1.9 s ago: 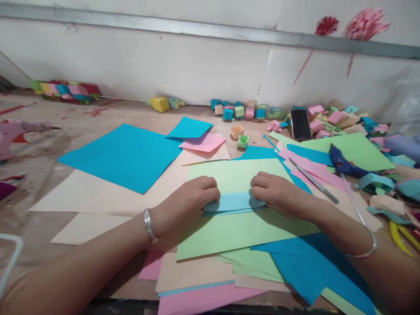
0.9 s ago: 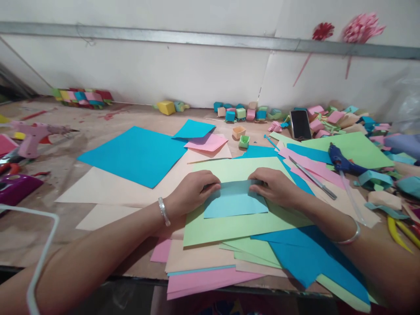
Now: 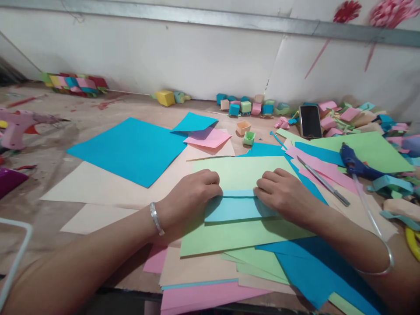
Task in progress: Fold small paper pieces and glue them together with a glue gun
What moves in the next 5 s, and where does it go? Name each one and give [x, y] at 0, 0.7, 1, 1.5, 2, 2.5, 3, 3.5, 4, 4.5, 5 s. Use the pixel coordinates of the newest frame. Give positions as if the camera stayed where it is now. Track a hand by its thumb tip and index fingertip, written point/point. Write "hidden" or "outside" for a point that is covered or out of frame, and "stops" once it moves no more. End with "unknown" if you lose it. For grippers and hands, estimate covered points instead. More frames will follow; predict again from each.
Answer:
left hand: [219, 192]/[219, 201] [219, 195]/[220, 202] [217, 194]/[218, 201] [210, 189]/[214, 193] [214, 192]/[211, 201] [225, 196]/[228, 187] [225, 198]/[222, 200] [226, 202]/[212, 202] [221, 199]/[208, 199] [208, 186]/[208, 194] [215, 191]/[214, 194]
right hand: [261, 190]/[264, 197] [259, 187]/[260, 193] [261, 193]/[261, 198] [263, 192]/[261, 199] [264, 193]/[265, 203] [256, 195]/[246, 188] [253, 197]/[246, 192] [271, 202]/[268, 208] [278, 196]/[272, 199] [271, 190]/[263, 181] [274, 194]/[269, 199]

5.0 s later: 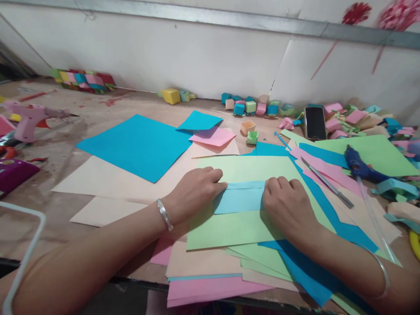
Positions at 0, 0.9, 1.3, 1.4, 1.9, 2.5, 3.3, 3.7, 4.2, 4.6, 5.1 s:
light blue folded paper: [241, 198] [245, 197] [259, 191] [255, 192] [239, 194] [192, 193] [243, 182] [240, 183] [240, 180] stops
metal craft knife: [327, 183] [327, 183] [327, 183] [327, 183] [327, 183] [327, 183] [277, 164] [256, 178] [257, 182] [258, 183] [255, 186]
left hand: [220, 188]/[218, 191] [232, 202]/[219, 195] [261, 211]/[254, 189] [254, 212]/[246, 191] [220, 174]/[207, 183] [208, 150]/[206, 157] [239, 187]/[245, 170] [237, 190]/[243, 172] [237, 188]/[241, 170] unknown
right hand: [277, 192]/[273, 197] [277, 194]/[273, 196] [267, 197]/[268, 198] [267, 197]/[268, 199] [271, 196]/[267, 198] [322, 167]/[322, 166] [284, 167]/[274, 164] [269, 176]/[256, 175] [270, 180]/[256, 181] [268, 181]/[258, 182] [263, 185]/[254, 185]

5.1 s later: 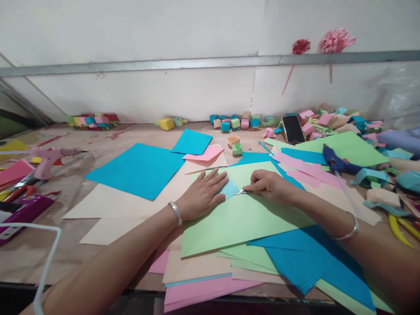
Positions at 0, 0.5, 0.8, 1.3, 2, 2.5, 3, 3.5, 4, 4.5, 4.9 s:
light blue folded paper: [231, 187] [231, 186] [220, 190] [221, 189] [227, 187] [228, 188] [225, 190] [226, 192] [224, 194] [226, 196] [227, 195]
metal craft knife: [241, 192] [237, 196] [236, 197] [237, 197] [238, 198] [231, 207] [229, 209] [216, 235] [280, 158] [300, 161] [300, 161]
thin light blue paper strip: hidden hidden hidden hidden hidden hidden hidden hidden [233, 198] [251, 186] [271, 158]
right hand: [249, 190]/[242, 192] [246, 196]/[237, 197] [246, 195]/[238, 197] [245, 197]/[238, 199] [244, 198]/[236, 201] [236, 208]/[230, 211] [237, 210]/[231, 213] [230, 231]/[220, 237] [269, 167]/[265, 168] [258, 180]/[247, 180] [283, 160]/[279, 161]

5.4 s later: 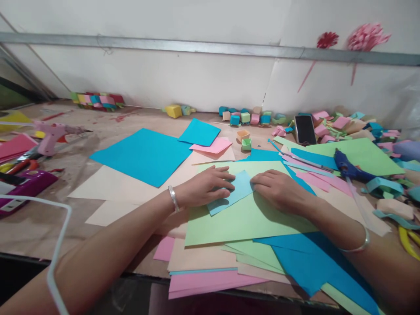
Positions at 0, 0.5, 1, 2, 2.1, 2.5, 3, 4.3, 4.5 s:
light blue folded paper: [234, 192] [241, 185] stops
left hand: [229, 195]/[235, 194] [237, 206]/[232, 195] [229, 191]/[225, 198] [229, 200]/[222, 191] [227, 202]/[222, 189] [224, 199]/[220, 189] [225, 188]/[222, 191] [224, 186]/[225, 191] [223, 186]/[224, 192]
right hand: [259, 187]/[254, 191] [259, 189]/[255, 196] [256, 188]/[256, 193] [257, 187]/[256, 193] [258, 187]/[257, 193] [257, 192]/[258, 192] [260, 184]/[264, 186] [261, 179]/[258, 180] [261, 179]/[257, 184]

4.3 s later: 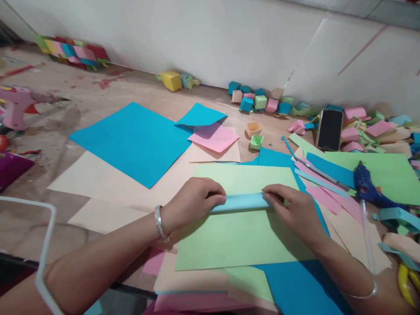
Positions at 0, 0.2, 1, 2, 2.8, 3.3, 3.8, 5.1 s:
left hand: [225, 198]/[225, 203] [223, 197]/[223, 204] [223, 200]/[234, 205] [243, 225]/[245, 211] [216, 213]/[215, 197] [224, 202]/[229, 202] [231, 208]/[230, 205] [225, 199]/[212, 204]
right hand: [268, 196]/[263, 194] [268, 196]/[261, 198] [252, 213]/[241, 207] [265, 218]/[252, 210] [266, 215]/[256, 214] [272, 197]/[265, 197] [268, 200]/[261, 196] [259, 203]/[266, 211]

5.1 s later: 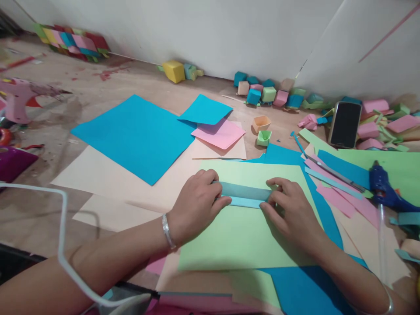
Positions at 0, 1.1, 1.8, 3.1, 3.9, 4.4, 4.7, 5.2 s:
light blue folded paper: [245, 195] [243, 192] [241, 192] [243, 194] [240, 195] [243, 204] [237, 214] [238, 204]
left hand: [230, 198]/[216, 203] [224, 195]/[209, 201] [223, 195]/[206, 198] [209, 205]/[208, 220] [199, 203]/[201, 217] [238, 212]/[242, 198] [225, 207]/[239, 203] [224, 205]/[230, 210]
right hand: [266, 203]/[272, 211] [267, 201]/[270, 208] [276, 201]/[272, 206] [284, 230]/[268, 217] [268, 200]/[264, 201] [255, 238]/[251, 232] [270, 216]/[257, 210] [265, 206]/[258, 204]

